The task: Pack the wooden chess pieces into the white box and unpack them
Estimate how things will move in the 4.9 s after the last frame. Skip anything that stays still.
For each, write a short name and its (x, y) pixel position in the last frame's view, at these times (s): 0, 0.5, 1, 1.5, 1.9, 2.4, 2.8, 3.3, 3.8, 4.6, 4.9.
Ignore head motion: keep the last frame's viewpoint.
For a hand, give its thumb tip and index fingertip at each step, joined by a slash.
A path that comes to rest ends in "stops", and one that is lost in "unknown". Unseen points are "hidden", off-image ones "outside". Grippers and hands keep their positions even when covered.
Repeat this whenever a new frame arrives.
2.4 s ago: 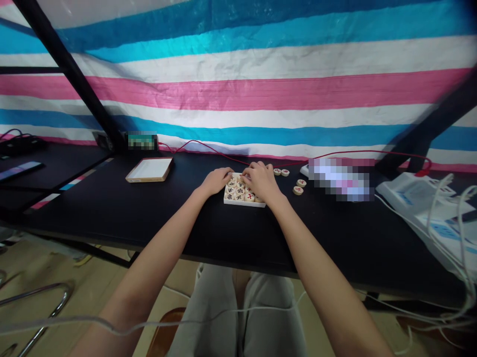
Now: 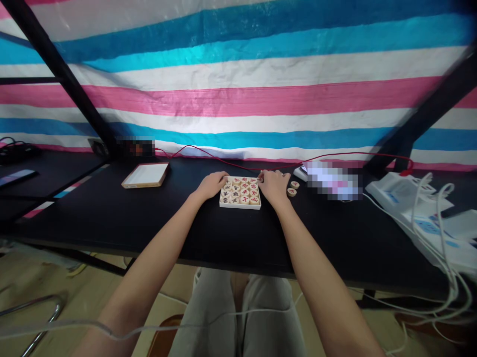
round wooden chess piece: (261, 177) (247, 172) (237, 183) (237, 187) (237, 186) (237, 186) hidden hidden hidden hidden hidden
round wooden chess piece: hidden hidden (274, 183) (274, 183) (274, 183) (270, 180) (235, 186) (237, 190) (235, 194) stops
right hand: (261, 180)/(261, 180) (247, 172)/(248, 171) (238, 183)/(239, 182) (239, 185)/(240, 187) (241, 181)/(240, 182) (270, 183)/(267, 182) (235, 191)/(234, 184) (237, 191)/(235, 187) (264, 179)/(263, 173) (259, 181)/(257, 173) (258, 181)/(251, 175)

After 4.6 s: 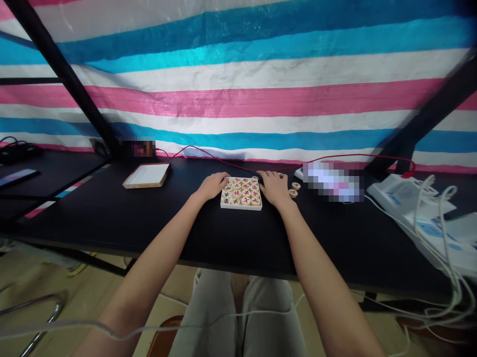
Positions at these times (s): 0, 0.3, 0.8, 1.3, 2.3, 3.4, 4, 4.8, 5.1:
round wooden chess piece: hidden hidden (261, 178) (236, 189) (235, 199) stops
round wooden chess piece: (293, 193) (293, 193) (293, 193) (293, 193) (293, 193) hidden (272, 198) (239, 188) (227, 197)
right hand: (260, 182)/(258, 174) (259, 182)/(251, 176) (261, 180)/(258, 179) (236, 191)/(234, 185) (233, 197)/(233, 202) (271, 189)/(272, 181) (270, 204)/(267, 197) (240, 192)/(236, 186) (231, 199)/(225, 194)

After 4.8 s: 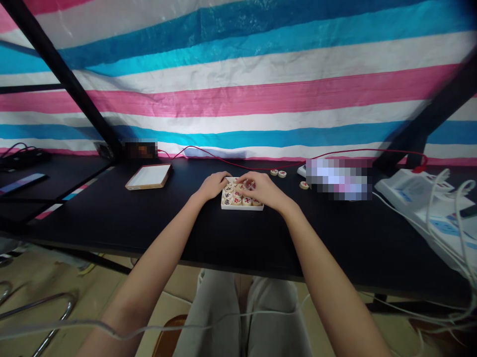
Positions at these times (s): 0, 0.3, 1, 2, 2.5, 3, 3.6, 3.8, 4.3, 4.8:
round wooden chess piece: (239, 187) (228, 197) stops
round wooden chess piece: (282, 174) (282, 174) (282, 174) (283, 173) (257, 171) (230, 186) (229, 193) stops
right hand: (241, 191)/(237, 185) (232, 198)/(226, 194) (231, 194)/(229, 195) (277, 178)/(279, 169) (255, 172)/(254, 166) (229, 192)/(227, 189) (232, 186)/(231, 189) (237, 182)/(235, 181) (272, 176)/(275, 170) (271, 172)/(270, 169)

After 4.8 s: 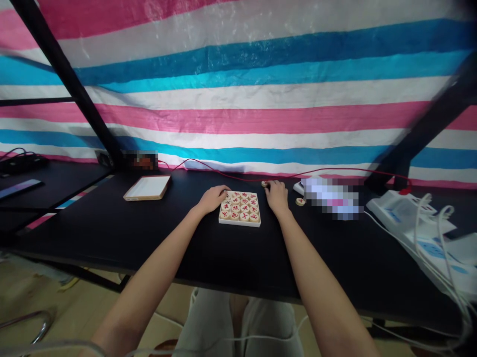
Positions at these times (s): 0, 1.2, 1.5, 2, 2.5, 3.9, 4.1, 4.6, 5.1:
round wooden chess piece: (265, 183) (228, 197) (229, 198) (228, 199) (229, 200) hidden hidden hidden hidden
round wooden chess piece: (300, 201) (300, 201) (300, 201) (300, 201) (300, 201) (236, 190) (229, 192) stops
right hand: (268, 188)/(268, 184) (228, 197)/(229, 196) (229, 197)/(230, 201) (229, 197)/(230, 201) (265, 186)/(265, 184) (236, 192)/(237, 188) (232, 193)/(233, 190) (230, 193)/(231, 194) (230, 191)/(231, 195)

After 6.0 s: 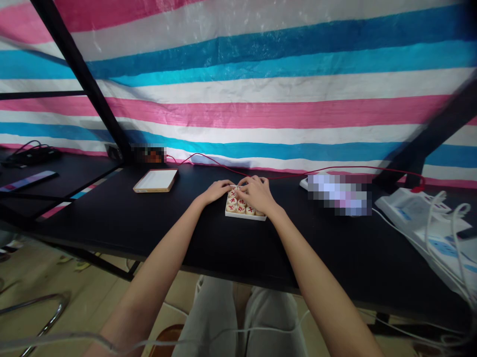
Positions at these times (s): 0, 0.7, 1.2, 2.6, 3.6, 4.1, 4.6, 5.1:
yellow printed box lid: (156, 180) (156, 180) (156, 180) (156, 180) (156, 180) (154, 180) (224, 159) (250, 178)
left hand: (233, 187)/(236, 188) (235, 189)/(235, 188) (235, 189)/(235, 188) (234, 189)/(235, 189) (231, 184)/(233, 185) (178, 182)/(172, 175) (210, 168)/(214, 159) (234, 170)/(233, 165)
right hand: (237, 189)/(238, 198) (245, 186)/(246, 191) (239, 189)/(239, 195) (232, 197)/(236, 205) (260, 179)/(259, 191) (273, 178)/(269, 188) (268, 176)/(264, 186) (265, 166)/(271, 154)

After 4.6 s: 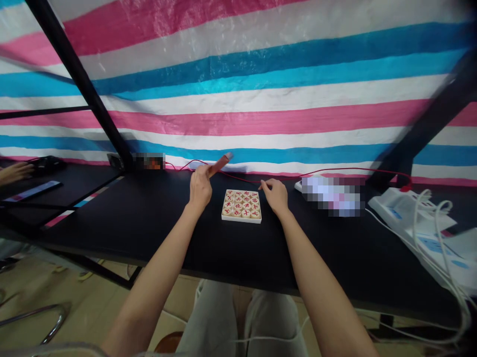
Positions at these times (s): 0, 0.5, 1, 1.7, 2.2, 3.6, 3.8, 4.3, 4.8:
yellow printed box lid: (218, 166) (244, 182) (237, 202) (242, 205) stops
left hand: (207, 174)/(210, 165) (229, 175)/(229, 170) (233, 185)/(234, 176) (233, 193)/(239, 185) (241, 195)/(242, 190) (226, 185)/(227, 183) (219, 188)/(218, 194) stops
right hand: (262, 180)/(260, 189) (258, 171)/(264, 159) unknown

